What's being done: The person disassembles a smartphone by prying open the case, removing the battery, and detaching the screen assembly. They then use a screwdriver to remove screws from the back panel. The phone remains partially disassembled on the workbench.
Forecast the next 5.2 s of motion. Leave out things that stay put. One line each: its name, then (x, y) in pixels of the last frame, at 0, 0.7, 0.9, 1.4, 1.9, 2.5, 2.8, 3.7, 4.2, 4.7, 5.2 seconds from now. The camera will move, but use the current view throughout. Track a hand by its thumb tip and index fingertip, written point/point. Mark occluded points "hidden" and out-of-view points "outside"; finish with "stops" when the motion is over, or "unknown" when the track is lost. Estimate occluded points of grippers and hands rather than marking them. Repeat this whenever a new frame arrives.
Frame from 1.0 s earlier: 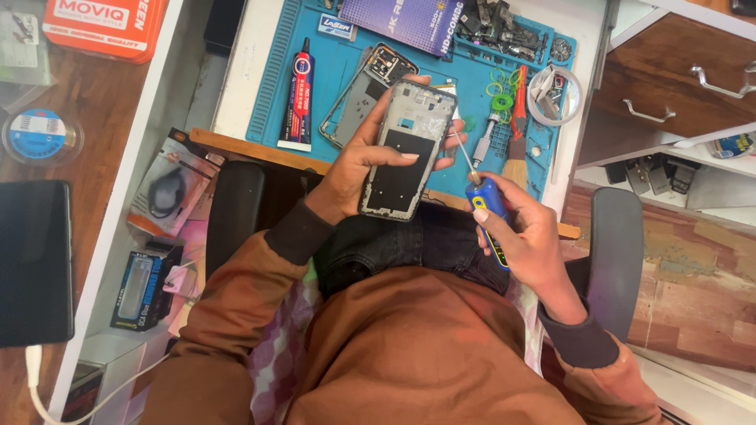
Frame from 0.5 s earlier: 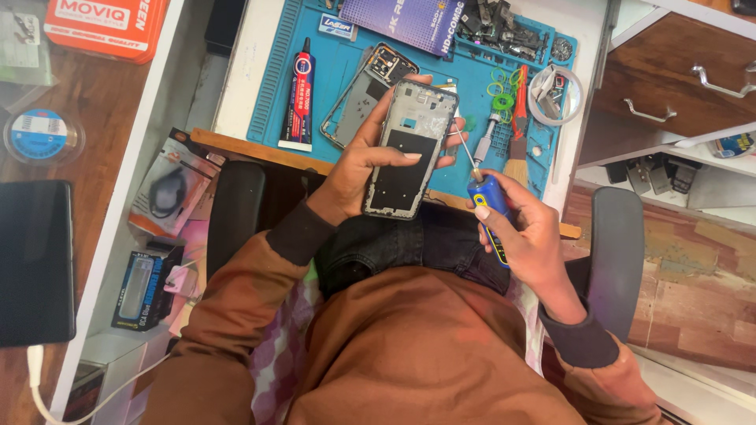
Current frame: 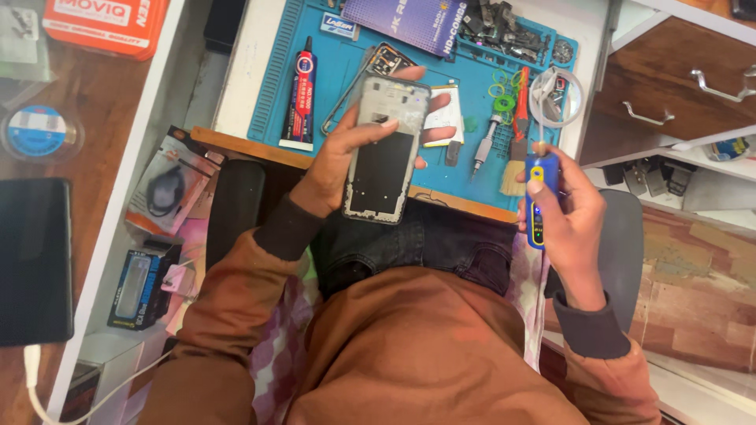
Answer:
gray phone midframe with black panel: (386, 150) (395, 169) (396, 170) (390, 176) (392, 182) (402, 189) (403, 196) (392, 198) (391, 202) (402, 212) (429, 189)
blue electric screwdriver tool: (542, 190) (503, 196) (506, 196) (511, 194) (508, 195) (503, 195) (506, 196) (529, 208) (529, 206) (524, 198) (508, 189)
left hand: (395, 128)/(419, 70) (410, 134)/(450, 116) (410, 138)/(451, 121) (388, 102)/(452, 137) (401, 112)/(459, 142) (414, 121)/(469, 151) (418, 127)/(474, 153) (416, 131)/(463, 164) (419, 138)/(465, 170) (427, 146)/(471, 145) (438, 140)/(492, 126)
right hand: (529, 182)/(532, 147) (491, 207)/(497, 163) (495, 205)/(501, 160) (503, 204)/(504, 155) (500, 205)/(503, 155) (494, 206)/(499, 154) (495, 207)/(500, 155) (521, 222)/(511, 182) (523, 211)/(519, 176) (492, 211)/(505, 178) (492, 175)/(500, 155)

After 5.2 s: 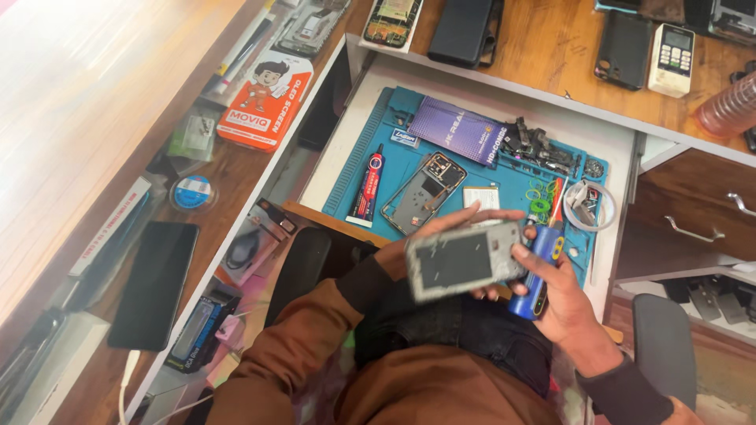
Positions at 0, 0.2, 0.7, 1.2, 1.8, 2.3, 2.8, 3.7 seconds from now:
gray phone midframe with black panel: (467, 260) (483, 221) (419, 175) (410, 168) (407, 171) (401, 170) (400, 168) (408, 172)
blue electric screwdriver tool: (537, 268) (534, 274) (492, 305) (459, 315) (465, 314) (473, 308) (484, 296) (501, 288)
left hand: (475, 219)/(521, 213) (493, 274)/(504, 189) (438, 181)/(460, 161) (421, 171)/(457, 163) (416, 171)/(443, 186) (409, 169)/(440, 178) stops
right hand: (522, 254)/(530, 238) (523, 250)/(531, 242) (479, 283)/(467, 271) (446, 310)/(433, 273) (451, 308)/(436, 277) (459, 300)/(444, 270) (469, 287)/(456, 258) (488, 288)/(479, 248)

